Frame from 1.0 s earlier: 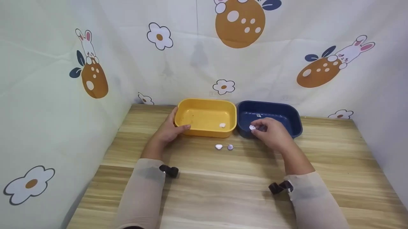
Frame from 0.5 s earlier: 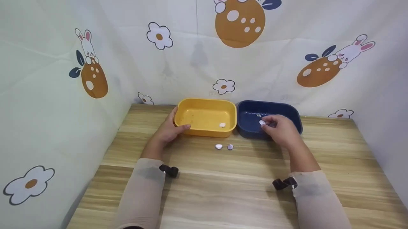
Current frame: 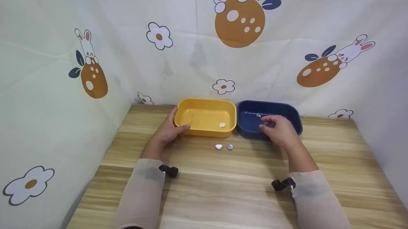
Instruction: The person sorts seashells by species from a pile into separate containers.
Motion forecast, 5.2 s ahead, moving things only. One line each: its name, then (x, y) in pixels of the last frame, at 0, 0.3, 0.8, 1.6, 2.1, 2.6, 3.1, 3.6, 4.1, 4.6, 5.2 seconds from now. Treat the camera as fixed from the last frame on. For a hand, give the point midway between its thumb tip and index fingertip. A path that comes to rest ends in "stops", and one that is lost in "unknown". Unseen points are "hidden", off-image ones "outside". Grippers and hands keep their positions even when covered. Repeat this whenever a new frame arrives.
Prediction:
small purple-gray seashell: (230, 147) (230, 147) (230, 147) (230, 147) (230, 149) (232, 146) (239, 138) (248, 130) (258, 124) (252, 130) (252, 130)
right hand: (258, 126) (253, 128) (234, 141) (226, 150) (227, 153) (228, 150) (235, 141) (244, 133) (253, 127) (254, 127) (234, 135)

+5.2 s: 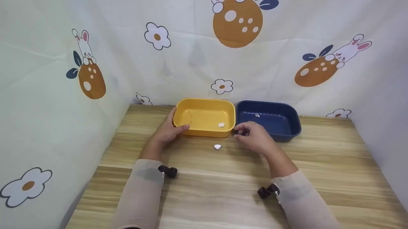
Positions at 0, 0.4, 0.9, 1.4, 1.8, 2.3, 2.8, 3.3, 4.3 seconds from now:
white triangular seashell: (217, 146) (217, 146) (217, 146) (217, 147) (217, 147) (216, 148) (217, 141) (215, 120) hidden
right hand: (233, 135) (216, 139) (213, 147) (215, 151) (213, 150) (214, 153) (214, 145) (211, 124) (214, 122)

